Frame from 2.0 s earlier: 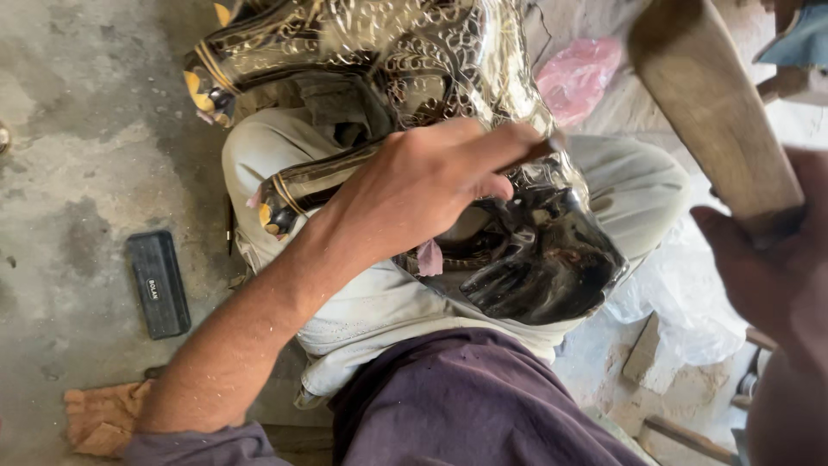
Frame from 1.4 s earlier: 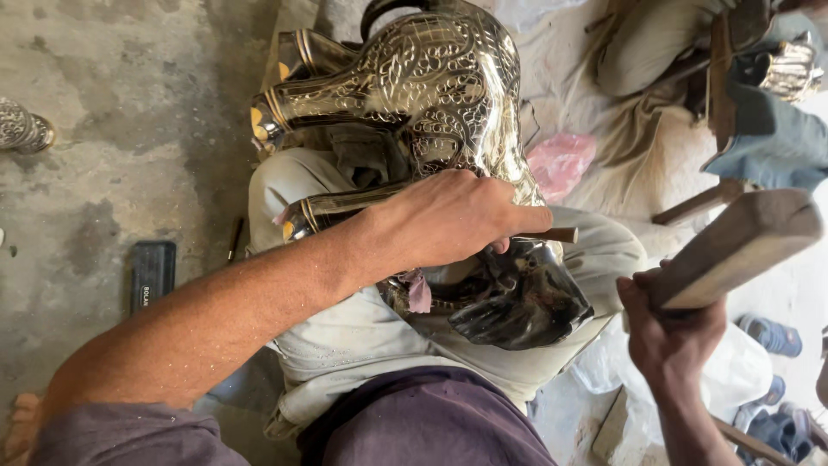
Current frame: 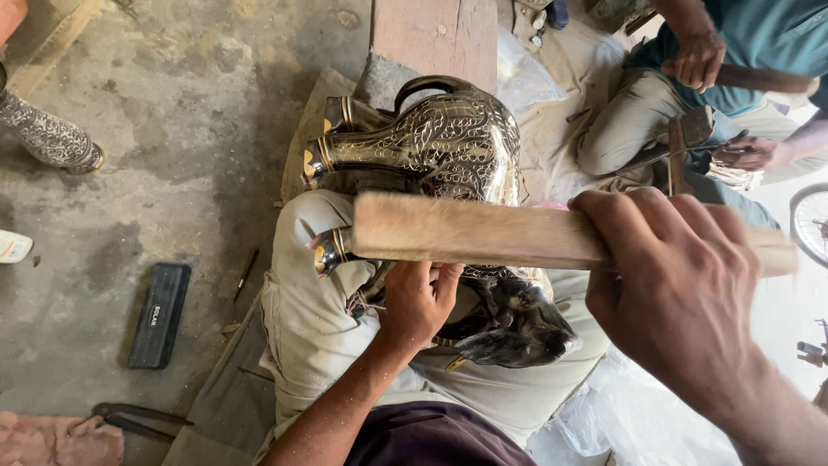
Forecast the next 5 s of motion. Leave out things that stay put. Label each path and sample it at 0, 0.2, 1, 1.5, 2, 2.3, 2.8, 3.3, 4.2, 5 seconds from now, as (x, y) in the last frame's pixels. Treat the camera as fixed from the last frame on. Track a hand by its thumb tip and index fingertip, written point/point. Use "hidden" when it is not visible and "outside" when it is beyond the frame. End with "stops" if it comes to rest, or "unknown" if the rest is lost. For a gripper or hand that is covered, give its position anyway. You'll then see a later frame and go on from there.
engraved black and brass elephant statue: (461, 188) (461, 188) (461, 188) (496, 249) (494, 253) (499, 262) (487, 242) (471, 231) (475, 214) (475, 214)
wooden mallet stick: (563, 239) (546, 215) (647, 348) (681, 419) (659, 430) (650, 451) (649, 465) (617, 411) (653, 330) (606, 322)
small metal chisel: hidden (432, 254) (414, 190) (390, 196) (399, 194) (399, 201) (391, 198) (375, 191) (447, 275) (449, 285)
left hand: (462, 256)/(448, 239) (462, 257)/(451, 259) (437, 205)/(425, 201) (399, 211)/(388, 218) (406, 210)/(395, 216) (409, 217)/(398, 219) (396, 213)/(386, 213) (385, 205)/(370, 210) (473, 289)/(454, 267) (469, 317)/(452, 290)
right hand: (611, 251)/(593, 203) (613, 250)/(616, 192) (602, 365)/(606, 345) (563, 419)/(590, 385) (549, 415)/(569, 391) (544, 425)/(575, 401) (535, 426)/(589, 410) (514, 414)/(544, 380) (595, 369)/(621, 351) (635, 297)/(636, 271)

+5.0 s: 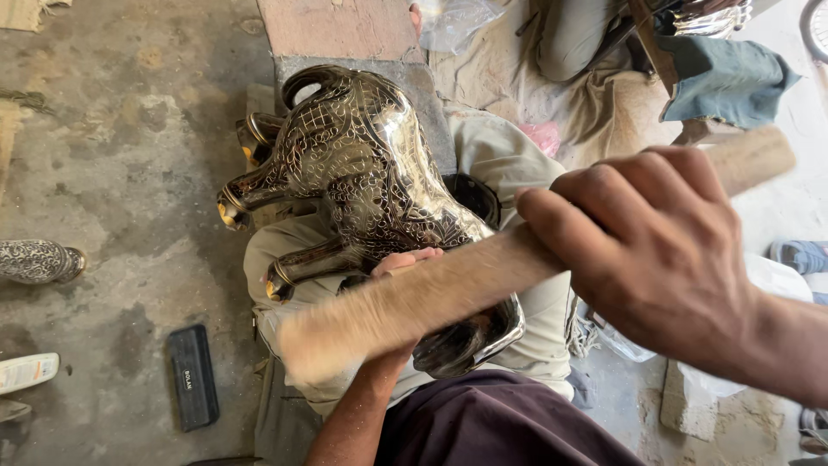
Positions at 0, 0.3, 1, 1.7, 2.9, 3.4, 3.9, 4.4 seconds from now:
wooden mallet stick: (524, 252) (558, 238) (553, 230) (572, 208) (611, 285) (676, 265) (604, 212) (583, 249)
small metal chisel: (408, 268) hidden hidden hidden (523, 261) (521, 244) (467, 239) hidden
left hand: (438, 289)/(414, 270) (426, 257)/(417, 256) (442, 264)/(437, 256) (439, 258)/(418, 250) (509, 254)/(530, 242) (499, 261)/(527, 228) (481, 254)/(475, 228) (449, 270)/(455, 258)
right hand: (546, 213)/(529, 190) (536, 214)/(523, 193) (549, 210)/(535, 206) (610, 193)/(602, 157) (617, 303)/(636, 283) (625, 294)/(656, 278) (631, 238)/(633, 208) (601, 232)/(593, 207)

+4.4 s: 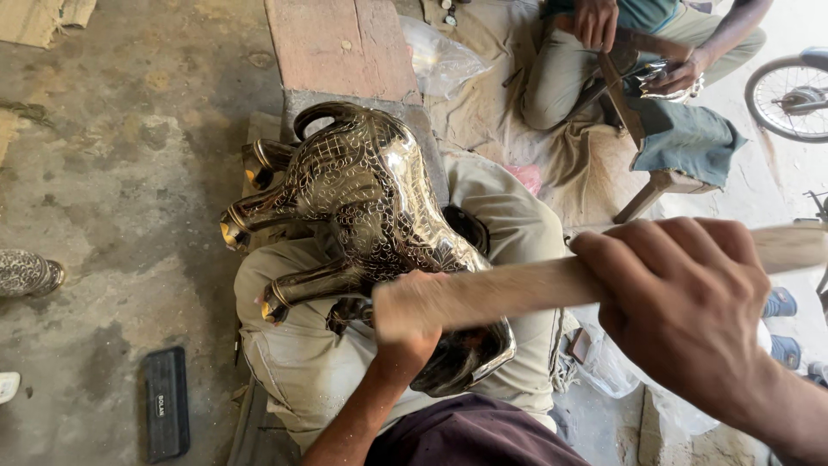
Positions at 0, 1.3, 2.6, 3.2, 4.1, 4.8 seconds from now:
wooden mallet stick: (569, 281) (606, 255) (591, 282) (578, 251) (582, 290) (553, 315)
small metal chisel: hidden (448, 268) hidden (409, 275) (475, 267) (482, 279)
left hand: (441, 299)/(448, 287) (470, 279)/(459, 264) (464, 288)/(462, 261) (439, 275)/(424, 270) (465, 268)/(480, 257) (474, 292)/(484, 272)
right hand: (585, 267)/(579, 243) (627, 260)/(624, 241) (606, 280)/(600, 268) (609, 274)/(611, 232) (604, 313)/(601, 286) (569, 342)/(571, 317)

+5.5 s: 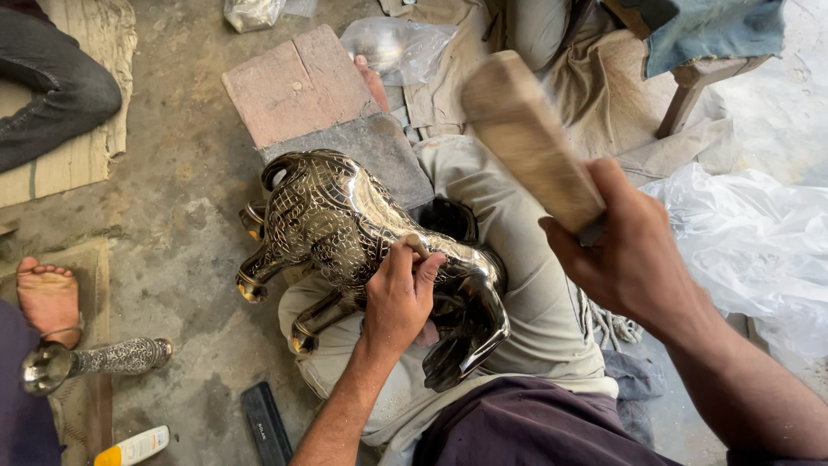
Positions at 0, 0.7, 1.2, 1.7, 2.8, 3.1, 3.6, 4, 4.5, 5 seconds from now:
wooden mallet stick: (543, 155) (657, 214) (622, 176) (520, 234) (545, 258) (564, 223) (591, 199) (573, 242) (580, 227) (563, 213)
small metal chisel: (420, 250) (481, 245) (448, 239) (364, 291) (377, 288) (456, 214) (488, 221) (490, 224) (477, 226) (455, 251)
left hand: (443, 261)/(426, 248) (465, 260)/(484, 232) (455, 255)/(446, 231) (390, 284)/(378, 283) (397, 286)/(379, 274) (473, 238)/(456, 219) (489, 244)/(480, 224) (485, 245)/(482, 221) (483, 247)/(473, 222) (471, 264)/(457, 248)
right hand: (545, 224)/(565, 194) (603, 267)/(621, 239) (582, 243)/(600, 214) (559, 264)/(555, 230) (532, 290)/(546, 265) (559, 269)/(565, 233) (579, 248)/(593, 214) (594, 273)/(587, 230) (606, 248)/(601, 209) (595, 226)/(595, 190)

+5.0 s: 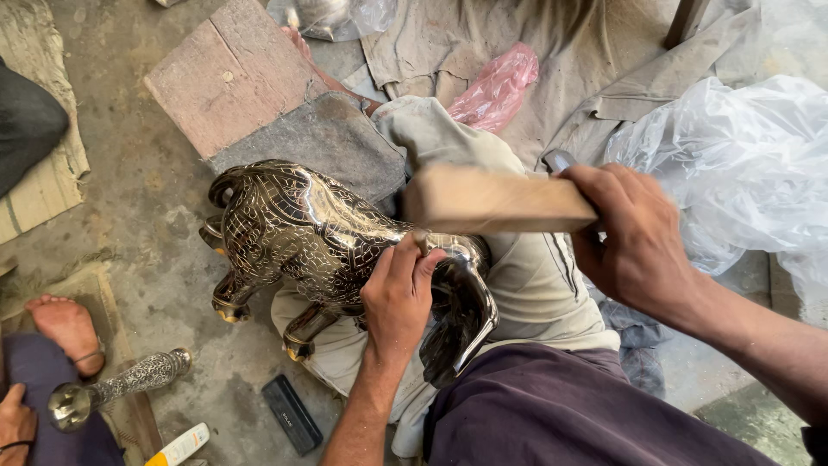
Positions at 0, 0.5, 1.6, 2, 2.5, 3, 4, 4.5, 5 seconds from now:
wooden mallet stick: (530, 203) (552, 192) (528, 112) (538, 127) (536, 159) (548, 118) (528, 131) (447, 109) (519, 114)
small metal chisel: (423, 246) (387, 223) (417, 178) (443, 175) (444, 182) (427, 171) (404, 219) (391, 224) (421, 191)
left hand: (442, 257)/(424, 242) (422, 225)/(401, 219) (434, 201)/(413, 182) (446, 204)/(436, 190) (444, 202)/(438, 190) (439, 202)/(420, 184) (426, 220)/(405, 220) (421, 222)/(402, 233) (440, 216)/(419, 203)
right hand: (570, 213)/(566, 172) (596, 220)/(586, 176) (568, 127)/(535, 103) (586, 181)/(567, 130) (586, 191)/(567, 156) (582, 186)/(581, 142) (536, 121)/(535, 111) (529, 113)/(511, 91) (588, 136)/(566, 120)

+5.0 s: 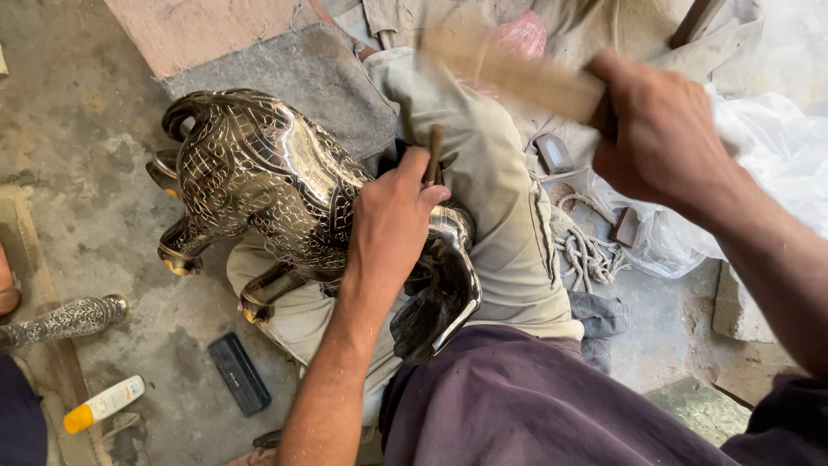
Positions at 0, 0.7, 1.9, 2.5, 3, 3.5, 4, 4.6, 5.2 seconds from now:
wooden mallet stick: (550, 88) (580, 130) (543, 90) (520, 145) (565, 101) (595, 155) (595, 189) (644, 105) (582, 80)
small metal chisel: (432, 158) (443, 146) (422, 159) (431, 162) (439, 165) (459, 184) (456, 185) (445, 163) (436, 184)
left hand: (449, 188)/(428, 170) (450, 178)/(433, 152) (441, 189)/(420, 168) (424, 213)/(402, 218) (452, 195)/(435, 162) (463, 206)/(458, 172) (455, 204)/(448, 171) (452, 198)/(440, 164) (448, 207)/(433, 174)
right hand: (619, 123)/(599, 102) (598, 190)/(605, 156) (596, 131)/(595, 113) (519, 106)/(524, 92) (624, 130)/(608, 101) (620, 179)/(629, 159) (632, 198)/(622, 180) (593, 175)/(613, 135) (580, 156)/(594, 128)

